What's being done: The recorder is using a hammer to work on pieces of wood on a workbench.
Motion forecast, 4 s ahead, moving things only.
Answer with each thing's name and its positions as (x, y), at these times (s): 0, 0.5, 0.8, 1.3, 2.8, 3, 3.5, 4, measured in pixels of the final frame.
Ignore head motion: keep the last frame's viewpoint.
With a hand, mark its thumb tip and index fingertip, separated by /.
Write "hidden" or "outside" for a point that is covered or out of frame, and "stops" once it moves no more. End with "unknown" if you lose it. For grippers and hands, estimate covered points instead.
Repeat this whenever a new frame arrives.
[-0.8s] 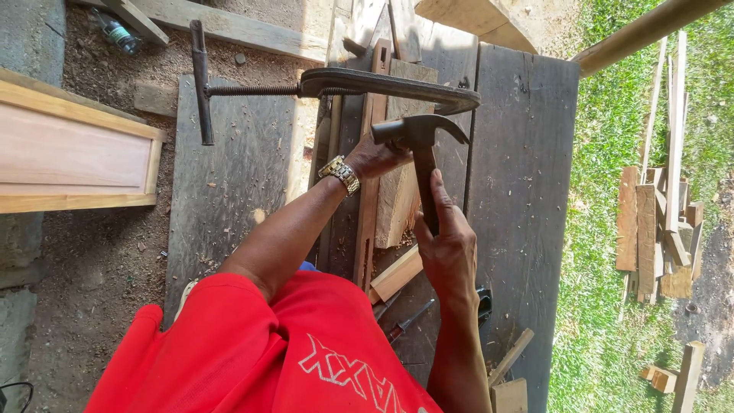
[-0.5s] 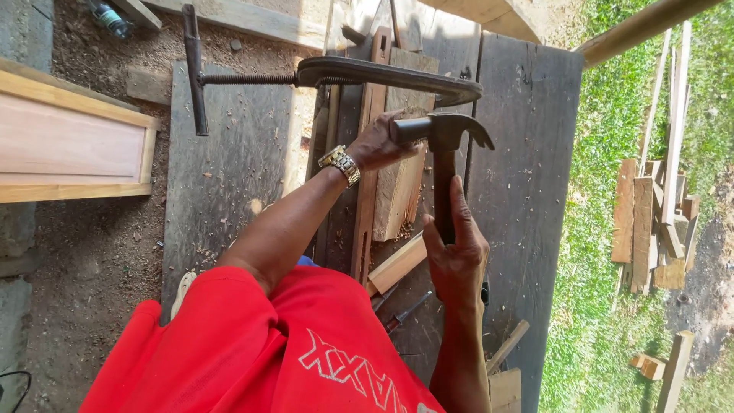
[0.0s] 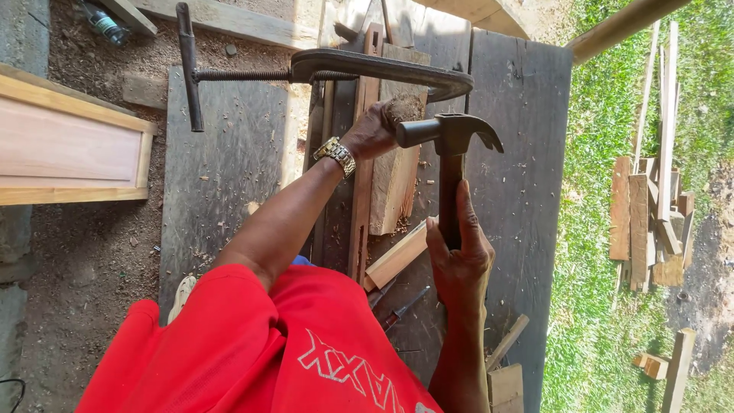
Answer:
claw hammer: (452, 170) (464, 169) (518, 180) (422, 171) (527, 196) (420, 176) (446, 192) (464, 191)
wooden-handled chisel: (400, 112) (397, 126) (400, 133) (398, 127) (397, 146) (395, 155) (396, 124) (401, 131)
left hand: (415, 136)/(407, 123) (414, 149)/(408, 133) (416, 152)/(411, 139) (406, 157)/(401, 139) (410, 164)/(406, 151) (411, 170)/(410, 154) (414, 143)/(410, 139) (415, 151)/(411, 143)
right hand: (433, 221)/(468, 182) (442, 221)/(481, 183) (467, 225)/(533, 200) (414, 224)/(436, 182) (472, 231)/(542, 210) (417, 227)/(437, 185) (427, 242)/(460, 205) (443, 244)/(480, 207)

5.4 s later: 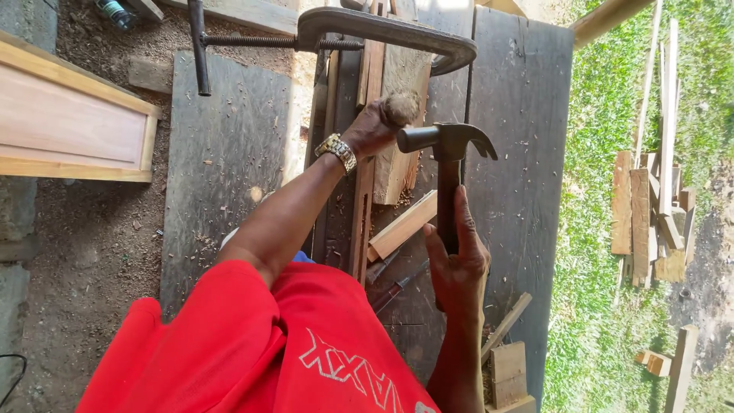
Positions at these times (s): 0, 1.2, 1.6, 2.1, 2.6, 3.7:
claw hammer: (450, 177) (425, 160) (435, 199) (449, 207) (458, 201) (437, 169)
wooden-handled chisel: (398, 110) (395, 139) (397, 134) (395, 111) (400, 128) (402, 127)
left hand: (408, 128)/(412, 123) (414, 153)/(413, 136) (415, 154)/(410, 141) (414, 135)/(410, 126) (416, 149)/(413, 135) (417, 152)/(416, 135)
right hand: (429, 228)/(463, 189) (421, 213)/(442, 168) (418, 237)/(454, 204) (424, 247)/(462, 218) (432, 243)/(472, 212) (423, 216)/(457, 177)

